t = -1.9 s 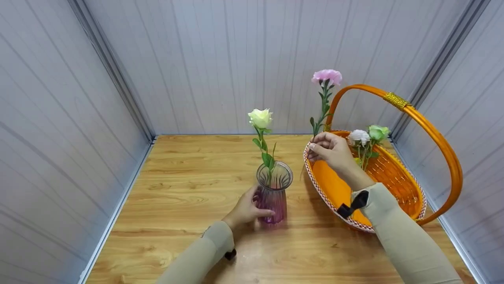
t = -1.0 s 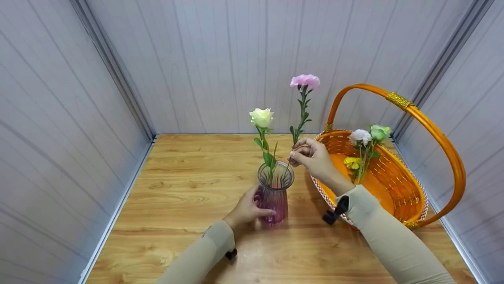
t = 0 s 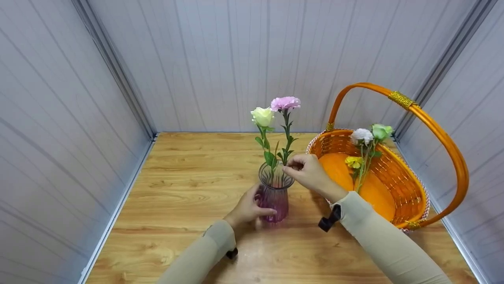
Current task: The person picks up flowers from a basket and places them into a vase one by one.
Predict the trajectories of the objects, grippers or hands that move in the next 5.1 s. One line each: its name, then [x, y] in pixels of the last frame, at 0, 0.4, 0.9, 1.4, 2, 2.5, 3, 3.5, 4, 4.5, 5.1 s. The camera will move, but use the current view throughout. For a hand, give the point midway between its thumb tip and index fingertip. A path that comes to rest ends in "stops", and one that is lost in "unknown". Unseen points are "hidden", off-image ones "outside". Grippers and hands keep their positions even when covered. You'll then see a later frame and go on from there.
pink carnation: [285, 104] [282, 111] [283, 136] [284, 142] stops
right hand: [282, 168] [280, 174] [281, 172] [291, 168] [300, 165] [310, 160] [319, 157] [331, 151] [338, 146] [344, 145] [356, 151]

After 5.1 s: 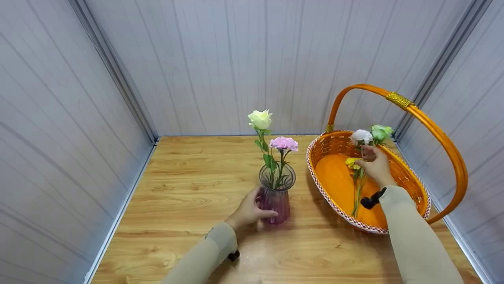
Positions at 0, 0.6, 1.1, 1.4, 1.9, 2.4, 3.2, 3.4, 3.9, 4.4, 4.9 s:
green rose: [381, 133] [381, 133] [381, 133] [381, 132] [378, 129] [380, 125] [378, 115] [376, 112] [374, 104] [370, 99] [372, 99]
right hand: [356, 152] [366, 161] [366, 164] [365, 165] [369, 165] [373, 160] [365, 153] [361, 151] [356, 145] [352, 142] [350, 140]

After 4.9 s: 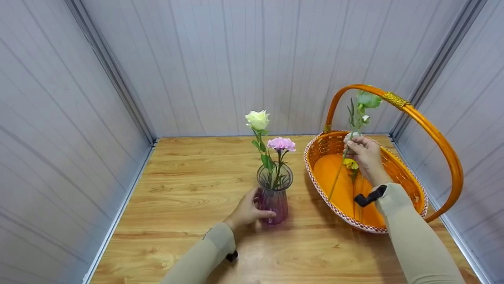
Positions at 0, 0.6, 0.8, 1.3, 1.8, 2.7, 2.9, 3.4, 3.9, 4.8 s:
green rose: [369, 99] [352, 104] [350, 102] [351, 88] [359, 80] [355, 82] [348, 87] [325, 97] [299, 106] [280, 140]
right hand: [347, 139] [332, 147] [328, 147] [324, 137] [324, 129] [313, 132] [307, 137] [295, 149] [285, 157] [282, 165]

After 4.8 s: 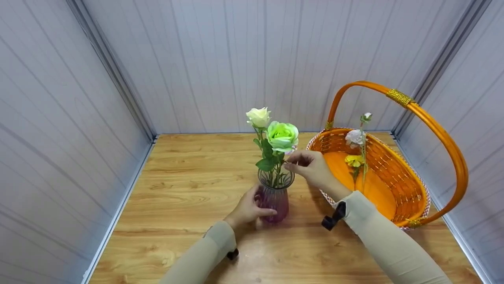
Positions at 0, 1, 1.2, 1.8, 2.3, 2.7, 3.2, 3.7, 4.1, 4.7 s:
right hand: [284, 163] [301, 158] [305, 158] [318, 156] [329, 155] [336, 154] [343, 154] [348, 152] [354, 151] [360, 158]

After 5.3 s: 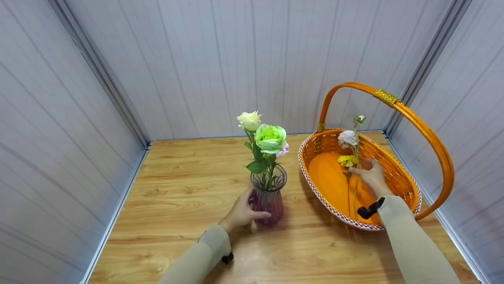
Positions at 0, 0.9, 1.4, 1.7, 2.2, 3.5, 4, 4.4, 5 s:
white flower with bud: [348, 139] [346, 138] [343, 133] [341, 130] [351, 120] [352, 113] [352, 120] [336, 127] [333, 105]
right hand: [355, 162] [348, 166] [344, 167] [344, 166] [346, 160] [338, 150] [327, 158] [317, 168] [316, 155]

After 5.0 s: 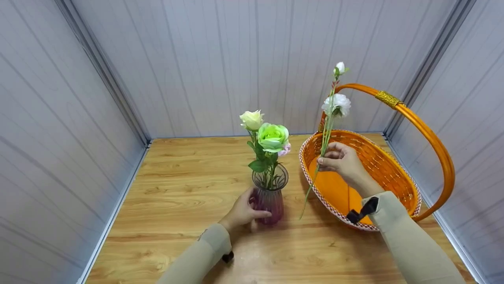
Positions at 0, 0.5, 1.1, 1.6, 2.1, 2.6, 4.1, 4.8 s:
white flower with bud: [336, 106] [341, 94] [357, 83] [355, 84] [330, 92] [314, 99] [284, 131] [284, 131]
right hand: [317, 154] [320, 140] [325, 126] [316, 131] [300, 144] [292, 151] [286, 165] [307, 160]

